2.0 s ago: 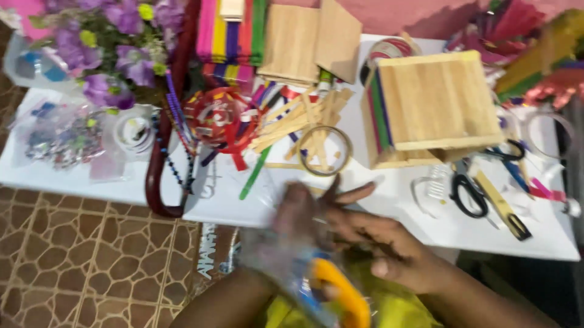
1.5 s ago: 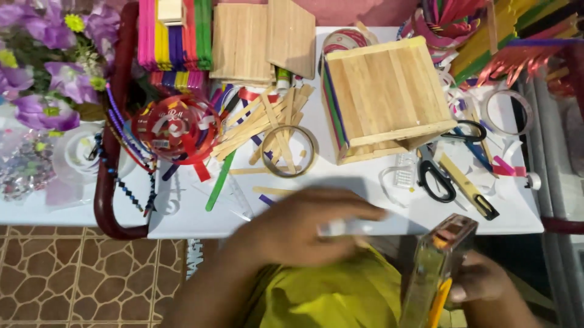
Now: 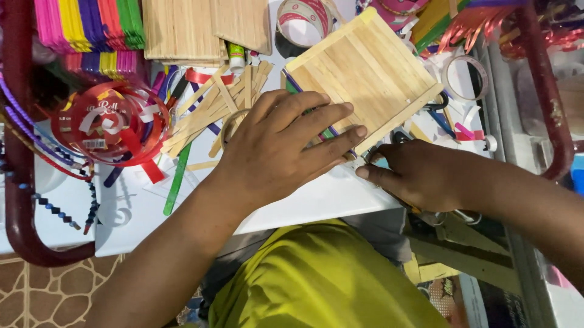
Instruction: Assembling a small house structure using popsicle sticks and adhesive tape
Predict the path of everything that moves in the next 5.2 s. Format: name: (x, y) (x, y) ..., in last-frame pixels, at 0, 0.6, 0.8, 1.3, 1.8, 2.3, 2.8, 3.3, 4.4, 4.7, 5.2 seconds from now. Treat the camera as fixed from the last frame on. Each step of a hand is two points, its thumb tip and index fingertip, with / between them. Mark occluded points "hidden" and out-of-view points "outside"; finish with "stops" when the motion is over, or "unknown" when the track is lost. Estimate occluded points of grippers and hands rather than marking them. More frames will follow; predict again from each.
popsicle stick house: (363, 84) (360, 79) (359, 82) (351, 71) (318, 49) (318, 47) (322, 41) (320, 11) (318, 17) (318, 16) (315, 12)
metal staple gun with orange grip: (401, 182) (401, 185) (402, 192) (430, 222) (423, 210) (388, 200) (362, 175) (369, 179) stops
left hand: (348, 137)/(360, 130) (343, 135)/(361, 128) (348, 140)/(358, 131) (343, 135)/(338, 102) (317, 128)/(318, 98) (315, 120)/(310, 122) (307, 107)/(299, 113) (304, 92)/(296, 91) (299, 95)/(294, 93) (296, 86)/(296, 88) (300, 86)/(293, 87)
right hand: (359, 171)/(370, 172) (358, 169)/(392, 183) (381, 169)/(397, 190) (442, 204)/(464, 220) (436, 190)/(448, 216) (401, 164)/(400, 188) (364, 135)/(386, 156) (354, 125)/(373, 113) (313, 98)/(315, 91) (316, 101)/(307, 87) (318, 90)/(308, 81)

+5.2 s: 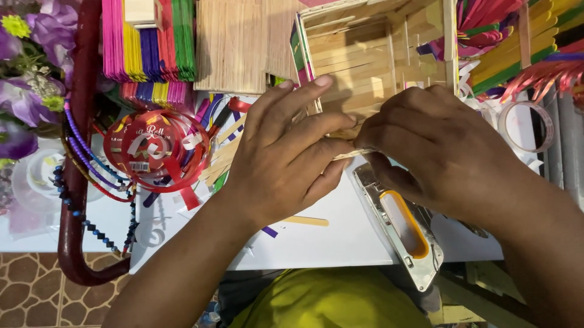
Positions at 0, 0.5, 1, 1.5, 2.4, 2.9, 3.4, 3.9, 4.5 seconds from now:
popsicle stick house: (376, 71) (372, 72) (372, 71) (375, 92) (384, 160) (374, 147) (357, 147) (370, 142) (350, 111)
left hand: (352, 148)/(345, 146) (346, 151)/(347, 149) (353, 148)/(347, 149) (364, 180)/(351, 154) (360, 187)/(357, 174) (365, 186)/(358, 180) (375, 186)/(376, 157) (376, 167)/(368, 150) (318, 127)/(312, 106)
right hand: (369, 149)/(361, 142) (364, 154)/(358, 141) (364, 149)/(359, 149) (395, 167)/(389, 156) (385, 162)/(376, 147) (380, 169)/(368, 145) (428, 177)/(403, 167) (507, 148)/(502, 127) (438, 207)/(432, 188)

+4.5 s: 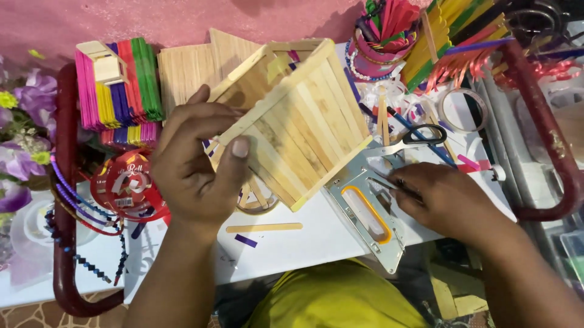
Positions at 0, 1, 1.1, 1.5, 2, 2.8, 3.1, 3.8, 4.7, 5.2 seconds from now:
popsicle stick house: (287, 123) (324, 136) (323, 135) (320, 118) (338, 133) (335, 149) stops
metal staple gun with orange grip: (370, 210) (470, 185) (464, 188) (469, 211) (477, 235) (455, 273) (119, 297) outside outside outside
black-handled scissors: (406, 146) (406, 146) (406, 146) (406, 146) (406, 146) (406, 146) (406, 146) (406, 146) (406, 146) (413, 160)
left hand: (241, 139)/(240, 124) (302, 169)/(294, 151) (305, 169)/(296, 150) (345, 189)/(327, 174) (351, 198)/(346, 192) outside/(396, 266) outside outside outside unknown
right hand: (397, 195)/(391, 179) (507, 206)/(490, 190) (495, 209)/(486, 204) (493, 235)/(462, 202) (508, 252)/(472, 229) (506, 302)/(464, 214) (490, 288)/(436, 240) (469, 173)/(450, 180) (443, 160)/(435, 162) (400, 197)/(407, 171)

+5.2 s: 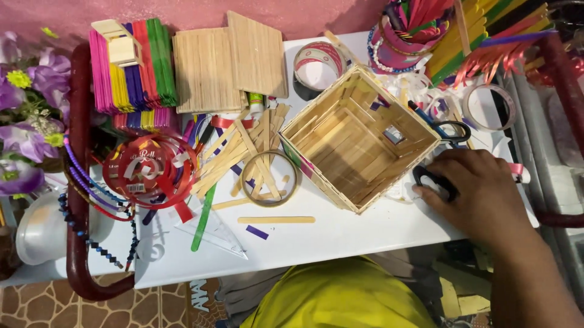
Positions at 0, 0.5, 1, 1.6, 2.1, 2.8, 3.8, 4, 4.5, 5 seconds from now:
popsicle stick house: (359, 139) (359, 139) (349, 157) (365, 171) (377, 173) (373, 177) (373, 177) (373, 177) (381, 153) (378, 138)
black-handled scissors: (436, 155) (440, 160) (465, 163) (551, 134) (571, 123) (560, 140) (477, 251) (441, 248) (439, 214) (437, 205)
right hand: (420, 193)/(430, 166) (437, 196)/(445, 170) (470, 188)/(475, 163) (562, 157)/(552, 135) outside/(559, 101) outside/(565, 82) (462, 264)/(450, 254) (425, 258)/(422, 258) (435, 228)/(430, 241) (432, 216)/(427, 209)

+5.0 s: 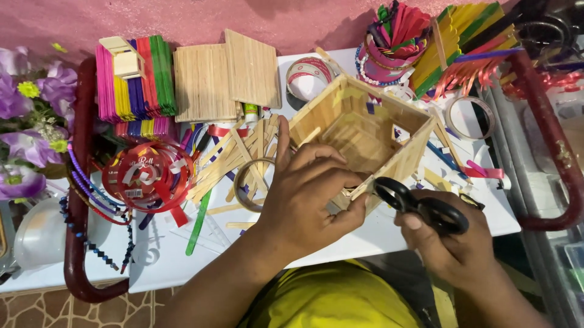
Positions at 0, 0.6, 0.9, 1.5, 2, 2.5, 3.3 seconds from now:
popsicle stick house: (358, 141) (358, 138) (360, 129) (361, 138) (360, 136) (355, 134) (349, 136)
black-handled scissors: (420, 208) (445, 210) (420, 204) (423, 196) (420, 204) (415, 210) (391, 212)
right hand: (414, 218)/(410, 212) (418, 217)/(426, 198) (412, 214)/(415, 197) (407, 206)/(397, 198) (401, 208)/(394, 185) (394, 199)/(404, 198) (392, 221)/(395, 179)

